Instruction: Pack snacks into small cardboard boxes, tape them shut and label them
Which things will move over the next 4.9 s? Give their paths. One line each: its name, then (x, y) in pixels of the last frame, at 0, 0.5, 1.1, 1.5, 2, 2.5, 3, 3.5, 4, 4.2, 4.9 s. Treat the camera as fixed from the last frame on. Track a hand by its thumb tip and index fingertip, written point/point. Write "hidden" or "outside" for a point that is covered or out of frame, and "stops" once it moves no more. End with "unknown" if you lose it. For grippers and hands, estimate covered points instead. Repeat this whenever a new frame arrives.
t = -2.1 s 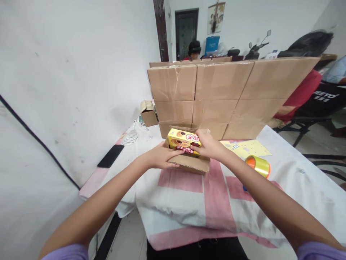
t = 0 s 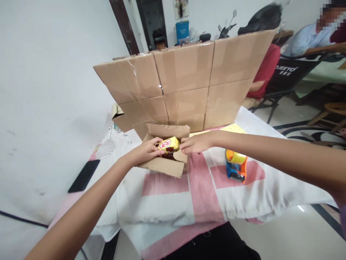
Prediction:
yellow snack box: (169, 146) (166, 150) (167, 149) (171, 146) (172, 144) (164, 153) (167, 156) (167, 155) hidden hidden hidden
small cardboard box with torn corrugated flaps: (167, 155) (163, 162) (164, 159) (171, 154) (173, 150) (170, 156) (168, 158) (168, 158) (168, 156) stops
left hand: (165, 152)/(165, 156) (155, 152)/(156, 161) (160, 152)/(158, 162) (164, 155)/(167, 155) (166, 149)/(175, 142) (165, 146)/(166, 146) (160, 152)/(154, 157) (139, 160)/(147, 150) (148, 155)/(147, 145) (156, 150)/(156, 139) (168, 158)/(170, 152)

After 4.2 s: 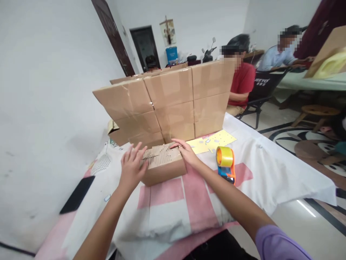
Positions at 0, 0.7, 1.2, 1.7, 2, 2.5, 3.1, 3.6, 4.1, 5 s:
small cardboard box with torn corrugated flaps: (162, 163) (162, 163) (160, 165) (162, 168) (164, 171) stops
orange and blue tape dispenser with yellow roll: (225, 163) (226, 165) (227, 171) (228, 172) (229, 171) (231, 190) (244, 203) (239, 168) (227, 155) (227, 155)
strip of clear tape: hidden hidden hidden hidden hidden hidden (235, 239) (152, 205) (162, 191) (158, 170)
left hand: (149, 160)/(148, 149) (161, 167)/(163, 161) (162, 171)/(165, 158) (166, 173)/(167, 165) (166, 182)/(170, 174) (226, 196)/(225, 200) (228, 224)/(223, 231) (153, 218)/(153, 201) (160, 209)/(157, 190) (157, 182)/(156, 177)
right hand: (178, 149)/(171, 140) (225, 161)/(224, 157) (223, 165)/(221, 163) (225, 166)/(223, 163) (228, 165)/(225, 163) (243, 185)/(227, 187) (267, 183)/(245, 183) (252, 154)/(240, 159) (201, 183)/(200, 170) (162, 153)/(165, 156)

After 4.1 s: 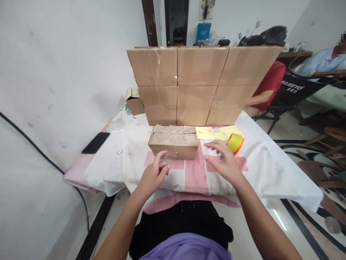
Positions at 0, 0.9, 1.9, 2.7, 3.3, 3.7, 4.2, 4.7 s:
strip of clear tape: (171, 155) (171, 138) (174, 133) (173, 131) (174, 131) (172, 138) stops
left hand: (167, 166)/(166, 153) (168, 147)/(168, 144) (170, 151)/(163, 138) (171, 148)/(163, 136) (173, 148)/(171, 140) (165, 154)/(164, 150) (164, 155)/(162, 154) (164, 155)/(161, 154)
right hand: (207, 155)/(208, 146) (176, 126)/(178, 129) (181, 123)/(183, 128) (178, 119)/(182, 123) (181, 122)/(182, 115) (227, 123)/(227, 123) (222, 133)/(217, 131) (219, 130)/(219, 128)

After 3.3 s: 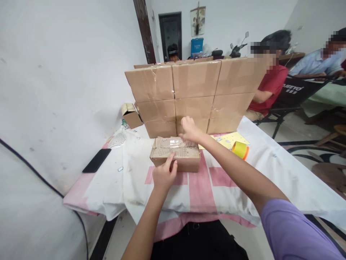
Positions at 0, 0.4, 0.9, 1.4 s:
strip of clear tape: (175, 144) (172, 152) stops
left hand: (174, 162)/(172, 153) (167, 169)/(165, 164) (166, 170)/(164, 169) (166, 170)/(163, 169)
right hand: (182, 134)/(181, 127) (229, 131)/(229, 131) (225, 141)/(220, 139) (221, 138)/(221, 136)

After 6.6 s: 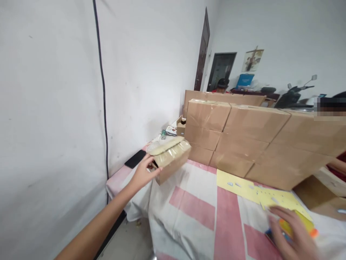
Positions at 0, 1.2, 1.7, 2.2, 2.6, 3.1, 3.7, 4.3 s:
small cardboard box with glossy taped flaps: (170, 159) (203, 200) (212, 192) (204, 191) (196, 191) (195, 188) (199, 204) (199, 195)
green and white drink carton: (163, 134) (163, 134) (166, 131) (162, 133) (196, 158) (203, 190) (202, 193) (202, 181)
left hand: (160, 168)/(161, 163) (165, 183)/(171, 180) (168, 135)/(164, 131) (163, 135)/(164, 135) (188, 169)/(193, 157) (194, 194)/(197, 190) (192, 191)/(195, 192) (183, 178)/(185, 170)
right hand: (268, 216)/(266, 209) (235, 181)/(231, 178) unknown

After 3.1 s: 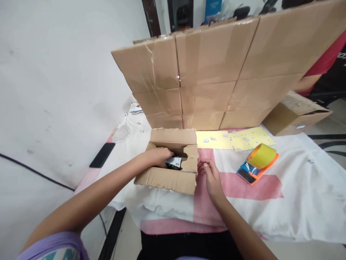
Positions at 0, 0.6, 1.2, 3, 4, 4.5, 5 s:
orange and blue tape dispenser with yellow roll: (258, 163) (258, 163) (258, 163) (230, 190) (239, 179) (327, 250) (253, 175)
small cardboard box with glossy taped flaps: (170, 160) (179, 172) (173, 168) (168, 163) stops
green and white drink carton: (174, 162) (175, 164) (166, 157) hidden hidden hidden hidden
strip of clear tape: hidden hidden hidden hidden (219, 219) (176, 195) (169, 218)
left hand: (167, 168)/(172, 162) (167, 165)/(171, 164) (141, 163)/(145, 152) (213, 208)/(214, 201) (213, 216)/(218, 225) (172, 202)/(174, 200) (166, 217)/(168, 214)
right hand: (204, 163)/(201, 163) (201, 162)/(199, 162) (202, 168)/(197, 156) (241, 211)/(227, 192) (259, 181)/(240, 176) outside/(313, 224) (277, 167)/(258, 165)

